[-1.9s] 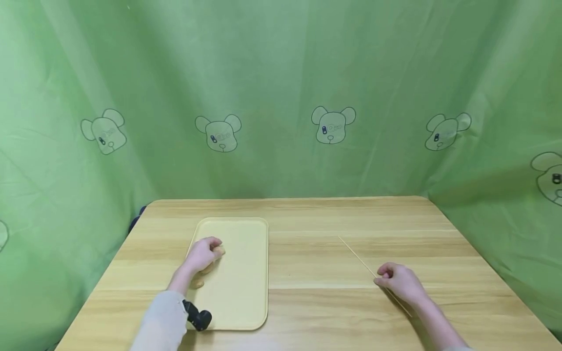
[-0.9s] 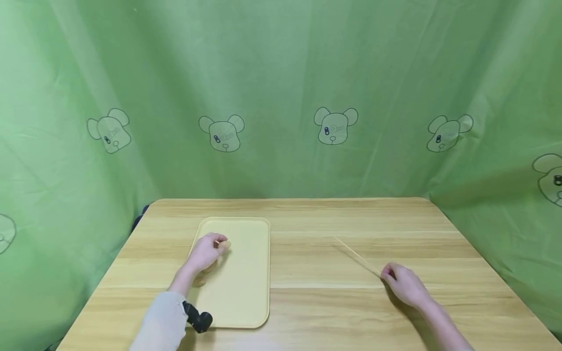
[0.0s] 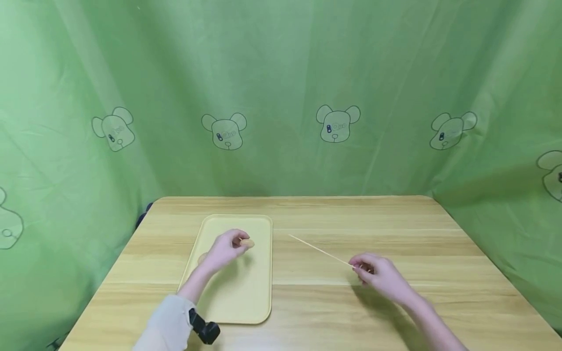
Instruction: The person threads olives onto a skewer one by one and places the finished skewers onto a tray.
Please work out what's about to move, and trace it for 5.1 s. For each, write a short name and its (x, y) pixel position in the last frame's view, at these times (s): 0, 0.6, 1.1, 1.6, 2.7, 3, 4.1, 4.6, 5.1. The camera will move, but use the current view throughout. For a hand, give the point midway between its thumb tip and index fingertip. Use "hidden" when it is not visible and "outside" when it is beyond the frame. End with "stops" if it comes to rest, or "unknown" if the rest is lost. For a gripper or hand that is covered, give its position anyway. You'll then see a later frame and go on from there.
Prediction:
thin wooden skewer: (329, 254) (311, 266) (313, 266) (316, 266) (319, 265) (318, 265) (311, 266) stops
tan olive: (247, 243) (257, 250) (259, 251) (261, 250) (263, 249) (263, 250) (263, 254) stops
left hand: (264, 241) (273, 248) (276, 250) (277, 249) (279, 248) (277, 247) (279, 249) stops
right hand: (364, 266) (351, 273) (351, 274) (354, 274) (359, 274) (358, 274) (353, 275) (350, 275) (354, 274)

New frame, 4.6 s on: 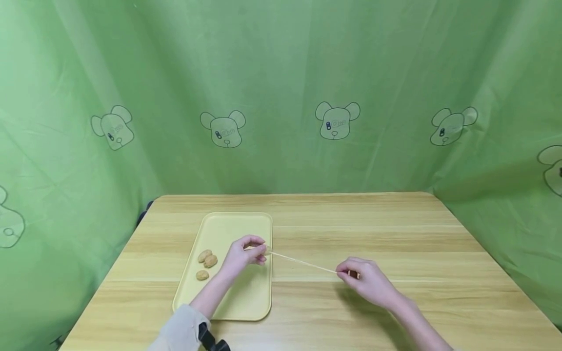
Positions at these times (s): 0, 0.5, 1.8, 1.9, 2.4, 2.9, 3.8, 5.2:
thin wooden skewer: (308, 263) (311, 263) (309, 263) (308, 263) (307, 263) (304, 262) (296, 263) (291, 261)
tan olive: (263, 252) (265, 252) (267, 252) (267, 252) (269, 254) (269, 255) (271, 258) (274, 258)
left hand: (280, 245) (280, 249) (282, 250) (282, 250) (283, 251) (286, 254) stops
right hand: (349, 272) (354, 271) (352, 271) (351, 270) (350, 270) (348, 270) (338, 270) (331, 268)

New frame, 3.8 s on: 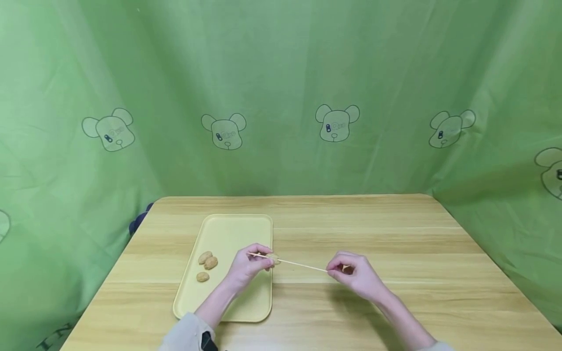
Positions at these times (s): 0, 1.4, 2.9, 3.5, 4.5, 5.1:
thin wooden skewer: (298, 264) (292, 262) (286, 262) stops
tan olive: (272, 259) (276, 259) (287, 263) (285, 259) (288, 260) (292, 262)
left hand: (287, 257) (288, 256) (301, 261) (300, 256) (303, 256) (306, 259)
right hand: (340, 271) (332, 269) (325, 268) (331, 265) (332, 262) (327, 263)

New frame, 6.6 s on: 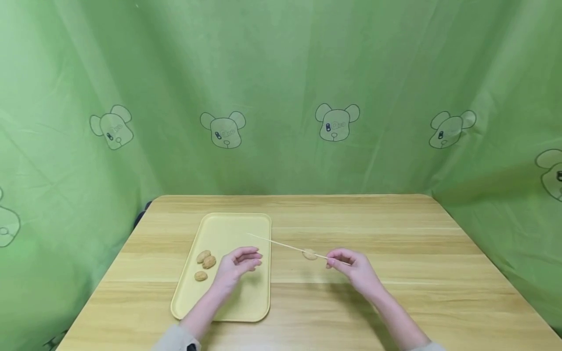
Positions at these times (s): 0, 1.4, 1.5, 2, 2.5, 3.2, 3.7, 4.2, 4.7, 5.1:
thin wooden skewer: (298, 249) (306, 245) (306, 245) (306, 248) (311, 252) (316, 260) (313, 266) stops
tan olive: (309, 253) (319, 251) (318, 251) (318, 253) (323, 257) (328, 264) (325, 270) stops
tan olive: (201, 276) (201, 276) (201, 276) (200, 276) (208, 265) (236, 256) (247, 257) (250, 258) (252, 261) (255, 261)
left hand: (272, 254) (216, 266) (217, 268) (219, 274) (227, 263) (252, 254) (265, 256) (268, 256) (269, 259) (272, 261)
right hand: (340, 258) (348, 255) (348, 256) (348, 256) (353, 260) (359, 266) (356, 270) stops

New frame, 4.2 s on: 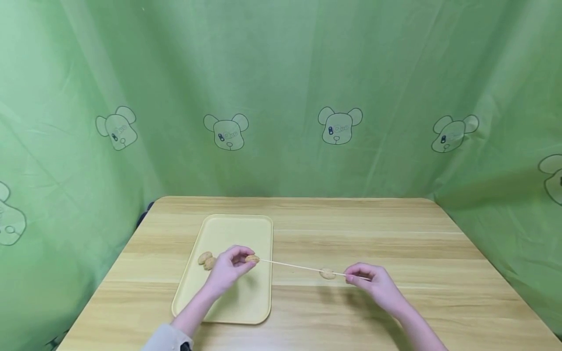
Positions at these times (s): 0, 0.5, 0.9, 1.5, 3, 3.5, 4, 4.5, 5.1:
thin wooden skewer: (314, 270) (314, 272) (315, 272) (312, 271) (309, 270) (307, 270) (305, 270) (304, 270) (299, 267)
tan olive: (327, 274) (326, 276) (326, 276) (323, 275) (321, 274) (321, 274) (318, 274) (318, 274) (313, 271)
right hand: (357, 274) (356, 277) (357, 277) (354, 277) (352, 275) (351, 275) (349, 275) (349, 276) (344, 273)

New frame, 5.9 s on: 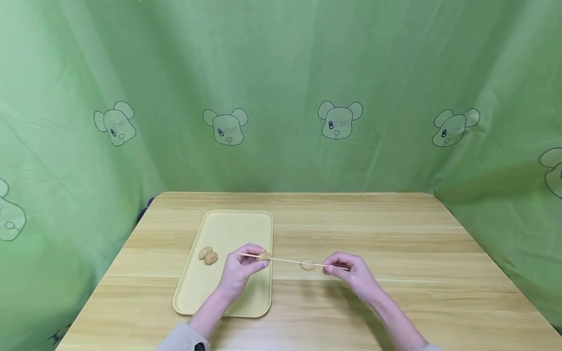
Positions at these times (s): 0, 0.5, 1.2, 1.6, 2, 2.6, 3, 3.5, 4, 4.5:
thin wooden skewer: (292, 261) (288, 260) (284, 260) (283, 259) (280, 261) (280, 261) (285, 260) (300, 256) (308, 257) (312, 258)
tan olive: (306, 264) (302, 263) (298, 263) (297, 263) (294, 265) (294, 265) (299, 264) (313, 261) (321, 262) (324, 263)
tan olive: (263, 256) (266, 257) (269, 258) (272, 258) (273, 260) (275, 260) (281, 259) (294, 256) (303, 257) (306, 258)
left hand: (279, 257) (282, 258) (286, 258) (289, 259) (291, 260) (292, 261) (293, 260) (280, 258) (253, 253) (227, 250)
right hand: (338, 266) (333, 265) (329, 264) (327, 265) (325, 266) (324, 266) (330, 265) (343, 263) (353, 265) (355, 265)

